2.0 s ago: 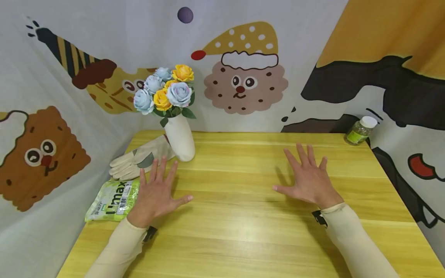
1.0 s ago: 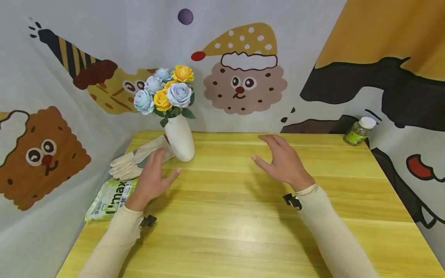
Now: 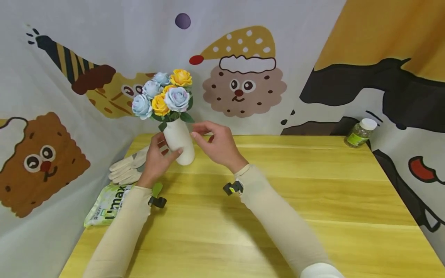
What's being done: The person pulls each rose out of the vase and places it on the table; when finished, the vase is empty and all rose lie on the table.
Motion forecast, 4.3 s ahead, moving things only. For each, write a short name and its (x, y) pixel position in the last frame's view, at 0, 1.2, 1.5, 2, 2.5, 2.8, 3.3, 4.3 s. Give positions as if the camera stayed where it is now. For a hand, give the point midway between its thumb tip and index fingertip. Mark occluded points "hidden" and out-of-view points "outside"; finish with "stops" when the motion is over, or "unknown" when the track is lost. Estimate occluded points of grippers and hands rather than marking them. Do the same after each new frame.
light blue rose: (177, 99) (181, 93) (183, 89) (195, 76) (244, 68) (275, 79) (278, 98) (224, 129)
left hand: (173, 140) (175, 133) (176, 133) (176, 134) (175, 134) (175, 134) (175, 134) (173, 131)
right hand: (192, 130) (180, 106) (181, 101) (187, 92) (222, 79) (247, 82) (255, 103) (221, 145)

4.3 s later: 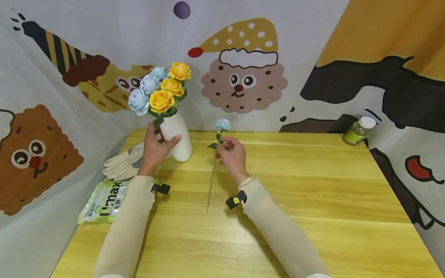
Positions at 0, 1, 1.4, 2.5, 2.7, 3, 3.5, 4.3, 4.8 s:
light blue rose: (222, 126) (204, 149) (207, 149) hidden hidden hidden hidden hidden (206, 150)
yellow rose: (161, 101) (161, 101) (161, 101) (161, 101) (161, 101) (161, 101) (162, 101) (173, 81) (193, 81)
right hand: (219, 142) (204, 165) (206, 164) (186, 125) (177, 117) (172, 113) (168, 115) (173, 97) (187, 90)

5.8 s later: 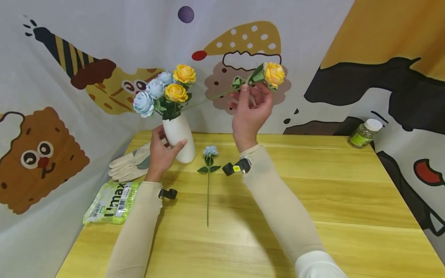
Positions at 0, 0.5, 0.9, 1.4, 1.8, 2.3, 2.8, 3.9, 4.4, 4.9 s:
yellow rose: (274, 75) (271, 89) (251, 106) (232, 132) (229, 143) (225, 148) (225, 149) hidden hidden hidden
right hand: (250, 82) (255, 101) (245, 119) (231, 145) (229, 156) (226, 161) (227, 162) (204, 128) (179, 113) (175, 106)

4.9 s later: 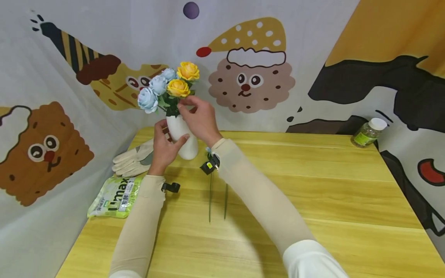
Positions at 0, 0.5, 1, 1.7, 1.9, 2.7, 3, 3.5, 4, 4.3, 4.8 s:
yellow rose: (179, 89) (180, 89) (191, 77) (202, 70) (216, 71) (283, 85) (279, 92) (262, 108) (250, 132) (244, 140) (242, 144)
right hand: (179, 102) (180, 100) (186, 89) (195, 79) (206, 78) (263, 88) (265, 100) (260, 120) (251, 144) (246, 151) (243, 154)

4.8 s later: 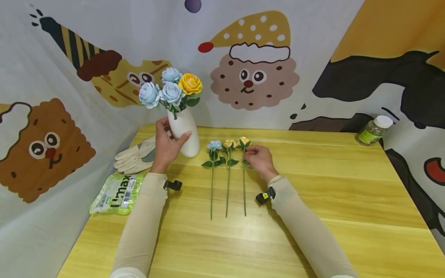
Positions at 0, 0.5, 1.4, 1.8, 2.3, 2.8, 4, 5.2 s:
yellow rose: (191, 84) (191, 84) (191, 84) (191, 84) (191, 84) (190, 84) (248, 67) (275, 91)
right hand: (245, 152) (246, 151) (229, 130) (210, 117) (189, 100) (185, 100) (224, 77) (263, 107)

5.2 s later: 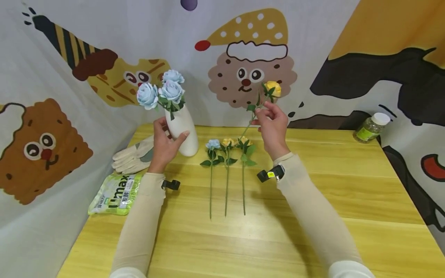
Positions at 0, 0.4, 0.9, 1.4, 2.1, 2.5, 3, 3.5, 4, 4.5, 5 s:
yellow rose: (273, 90) (266, 105) (265, 125) (264, 139) stops
right hand: (260, 105) (261, 123) (266, 142) (264, 154) (263, 155) (265, 151) (256, 141) (233, 130) (203, 118) (180, 105) (175, 110)

